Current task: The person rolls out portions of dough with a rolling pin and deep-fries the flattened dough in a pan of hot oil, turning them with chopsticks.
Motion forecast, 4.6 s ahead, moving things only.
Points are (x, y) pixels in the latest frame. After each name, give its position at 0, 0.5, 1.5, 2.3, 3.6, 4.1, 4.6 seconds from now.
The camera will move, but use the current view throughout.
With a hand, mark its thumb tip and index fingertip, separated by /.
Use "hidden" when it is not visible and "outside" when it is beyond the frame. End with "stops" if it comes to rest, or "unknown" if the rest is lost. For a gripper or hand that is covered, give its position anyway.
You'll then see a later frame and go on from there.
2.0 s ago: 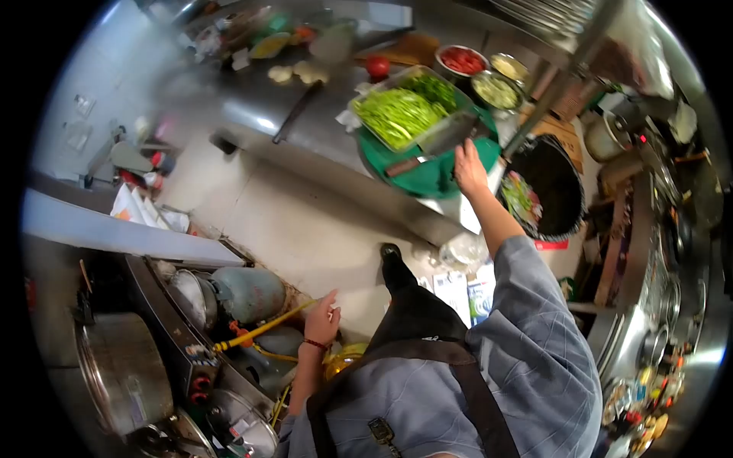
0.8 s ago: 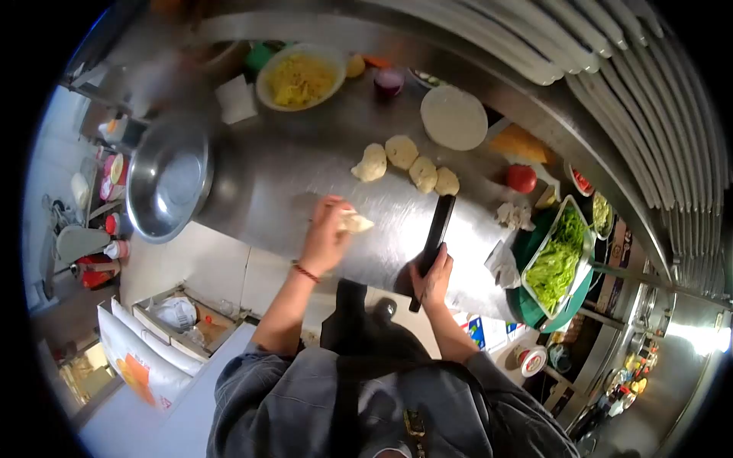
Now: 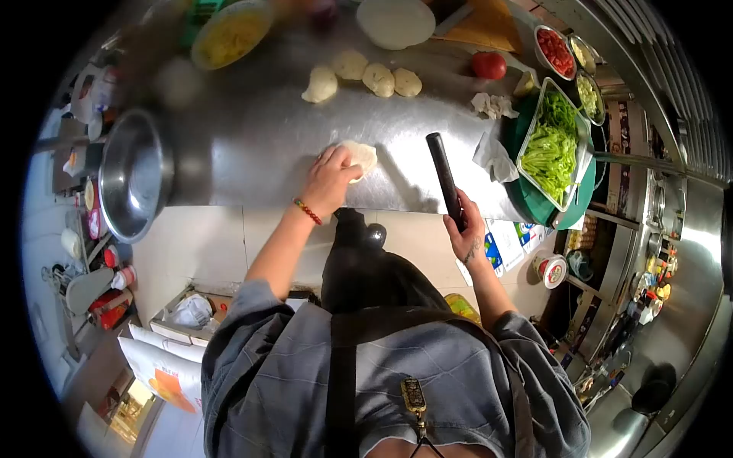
dark wooden rolling pin: (447, 183) (357, 150) (345, 165) (353, 121) (325, 173) (384, 149) (417, 153)
left hand: (344, 179)/(358, 173) (323, 120)/(310, 95) (321, 126)/(302, 99) (343, 77)/(333, 47) (331, 149)/(358, 126) (405, 96)/(428, 71) (319, 140)/(333, 117)
right hand: (449, 218)/(458, 190) (368, 133)/(380, 100) (361, 147)/(378, 113) (385, 92)/(409, 67) (322, 215)/(352, 210) (376, 197)/(394, 195) (373, 159)/(387, 160)

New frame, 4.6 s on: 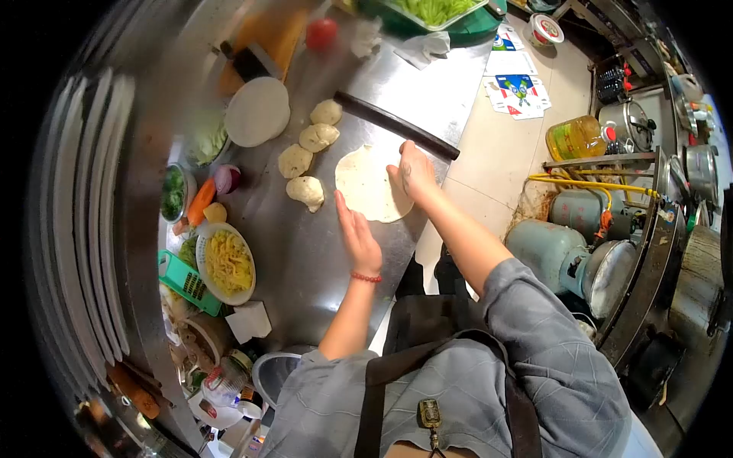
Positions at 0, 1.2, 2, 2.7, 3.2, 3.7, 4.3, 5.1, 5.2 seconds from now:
piece of dough: (373, 183) (616, 71) hidden hidden (624, 4) outside stops
left hand: (357, 213)/(339, 193) (636, 41)/(619, 63) unknown
right hand: (391, 167)/(397, 154) (644, 74)/(633, 61) unknown

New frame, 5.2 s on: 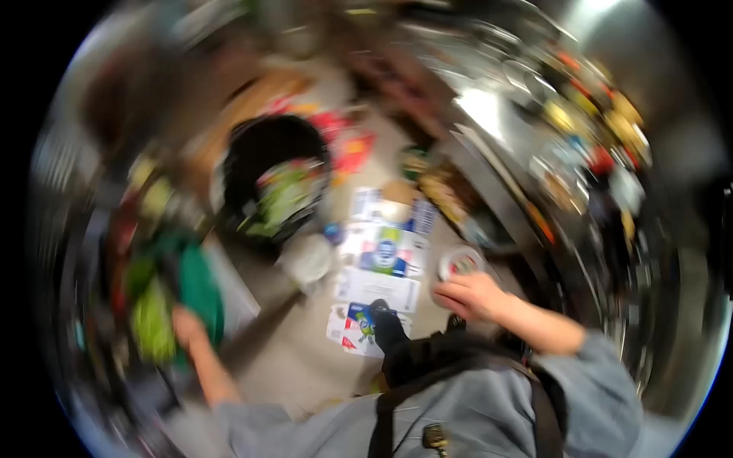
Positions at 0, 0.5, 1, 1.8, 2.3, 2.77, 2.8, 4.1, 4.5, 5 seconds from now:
golden fried flatbread: (623, 216) (623, 216) (627, 213) (624, 210) (637, 217) (658, 190) (659, 182) hidden hidden hidden
pair of dark chopsticks: hidden (527, 240) (652, 227) (652, 212) (663, 216) (684, 195) (684, 188) hidden (478, 160) hidden
left hand: (185, 314)/(184, 313) (515, 296)/(519, 299) (578, 255)/(576, 254) (573, 241)/(571, 240) (572, 238)/(570, 237) (569, 237)/(568, 236) (569, 237)/(567, 236) (395, 384)/(391, 377) (329, 442)/(324, 436) outside/(268, 456)
right hand: (445, 301)/(439, 292) (509, 266)/(511, 254) (652, 229)/(653, 225) (657, 207)/(652, 210) (669, 210)/(665, 214) (689, 188)/(684, 191) (690, 183)/(685, 185) (563, 188)/(562, 183) (492, 185)/(484, 171) (190, 420)/(181, 424)

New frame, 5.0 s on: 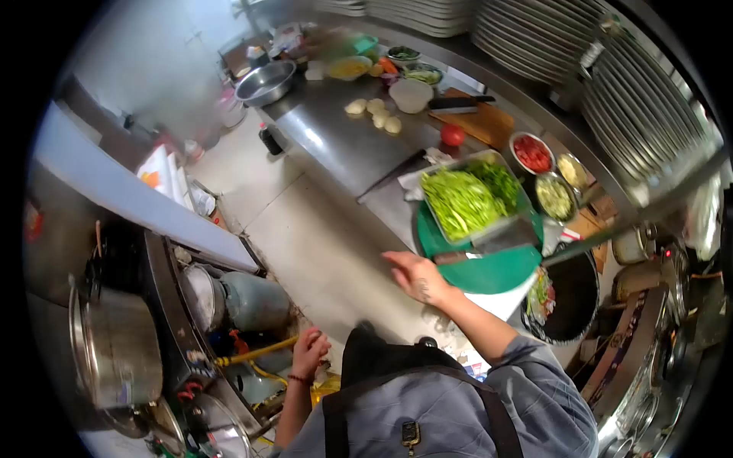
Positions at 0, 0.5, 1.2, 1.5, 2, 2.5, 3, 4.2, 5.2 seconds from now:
dark wooden rolling pin: (392, 174) (392, 174) (392, 174) (392, 174) (403, 183) (356, 178) (332, 128) (332, 128) (295, 111)
piece of dough: (356, 108) (356, 108) (353, 105) (331, 115) (338, 118) (342, 125) (332, 117) (337, 125) (325, 109)
left hand: (323, 339)/(318, 330) (251, 222)/(252, 221) (270, 136)/(272, 133) (300, 111)/(305, 110) (345, 120)/(352, 108) (341, 123)/(345, 118) (331, 112)/(334, 100) (338, 123)/(353, 119) (311, 105)/(314, 108)
right hand: (400, 270)/(389, 253) (331, 123)/(341, 104) (348, 110)/(355, 103) (324, 129)/(334, 116) (380, 199)/(395, 197) (339, 194)/(352, 188) (334, 140)/(346, 132) (317, 139)/(333, 141) (305, 131)/(313, 121)

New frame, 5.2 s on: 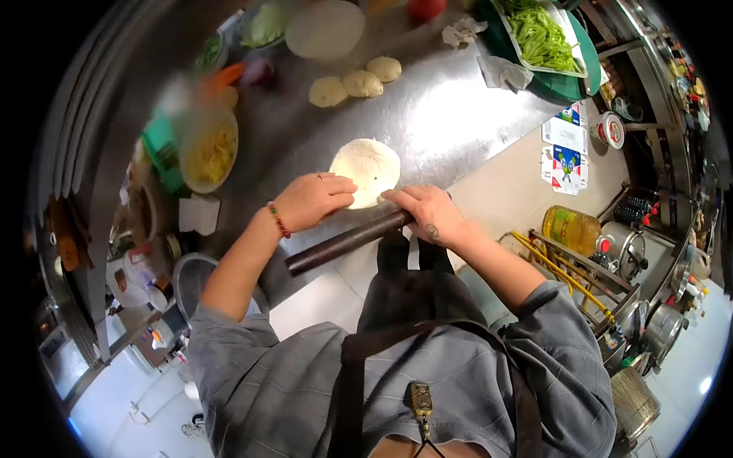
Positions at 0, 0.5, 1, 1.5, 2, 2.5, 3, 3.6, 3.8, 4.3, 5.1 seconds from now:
dark wooden rolling pin: (353, 240) (369, 181) (365, 162) (365, 178) (391, 187) (386, 191) (448, 120) (383, 166) (383, 166) (383, 166) hidden
piece of dough: (365, 172) (365, 177) (364, 174) (361, 164) (370, 174) (369, 175) (355, 170) (348, 186) (349, 194) (286, 213) (656, 160)
left hand: (336, 207)/(354, 199) (338, 168)/(311, 148) (337, 171)/(311, 151) (328, 185)/(316, 161) (382, 148)/(396, 118) (383, 147)/(396, 120) (329, 176)/(308, 151) (316, 231)/(289, 217) (315, 225)/(299, 210) (281, 201)/(295, 182) (637, 115)/(642, 112)
right hand: (405, 217)/(390, 199) (390, 157)/(393, 127) (385, 158)/(391, 125) (396, 191)/(403, 172) (402, 224)/(416, 212) (400, 222)/(405, 225) (462, 165)/(474, 160) (390, 144)/(399, 142) (377, 147)/(388, 142) (309, 217)/(303, 192) (651, 175)/(640, 164)

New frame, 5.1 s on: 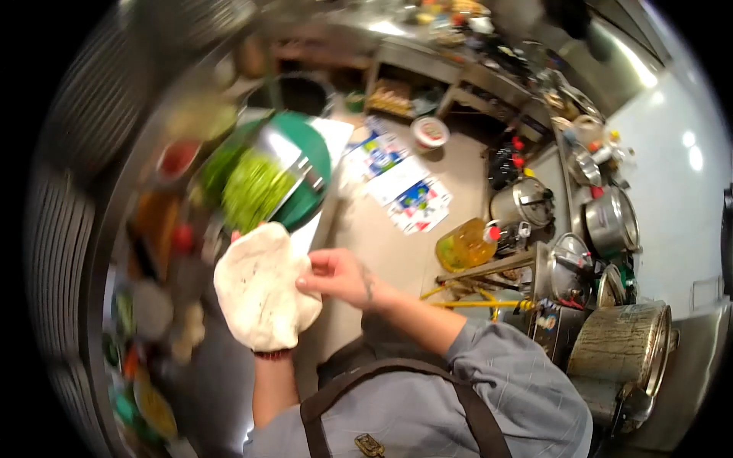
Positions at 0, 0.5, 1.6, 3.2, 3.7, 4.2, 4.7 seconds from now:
piece of dough: hidden (507, 53) (507, 53) (510, 53) (522, 28) stops
piece of dough: (266, 287) (421, 99) (463, 49) (507, 35) (523, 32) (529, 32) (525, 36)
pair of dark chopsticks: hidden hidden (470, 25) (528, 58) (528, 33) (540, 33) (532, 39)
left hand: (248, 253)/(266, 226) (418, 98)/(425, 103) (464, 59)/(463, 57) (500, 36)/(500, 39) (520, 36)/(525, 41) (520, 30)/(528, 42) (517, 38)/(519, 38)
right hand: (299, 282)/(293, 278) (445, 117)/(444, 113) (474, 31)/(470, 27) (536, 58)/(535, 58) (527, 35)/(523, 33) (535, 34)/(535, 35) (529, 41)/(529, 41)

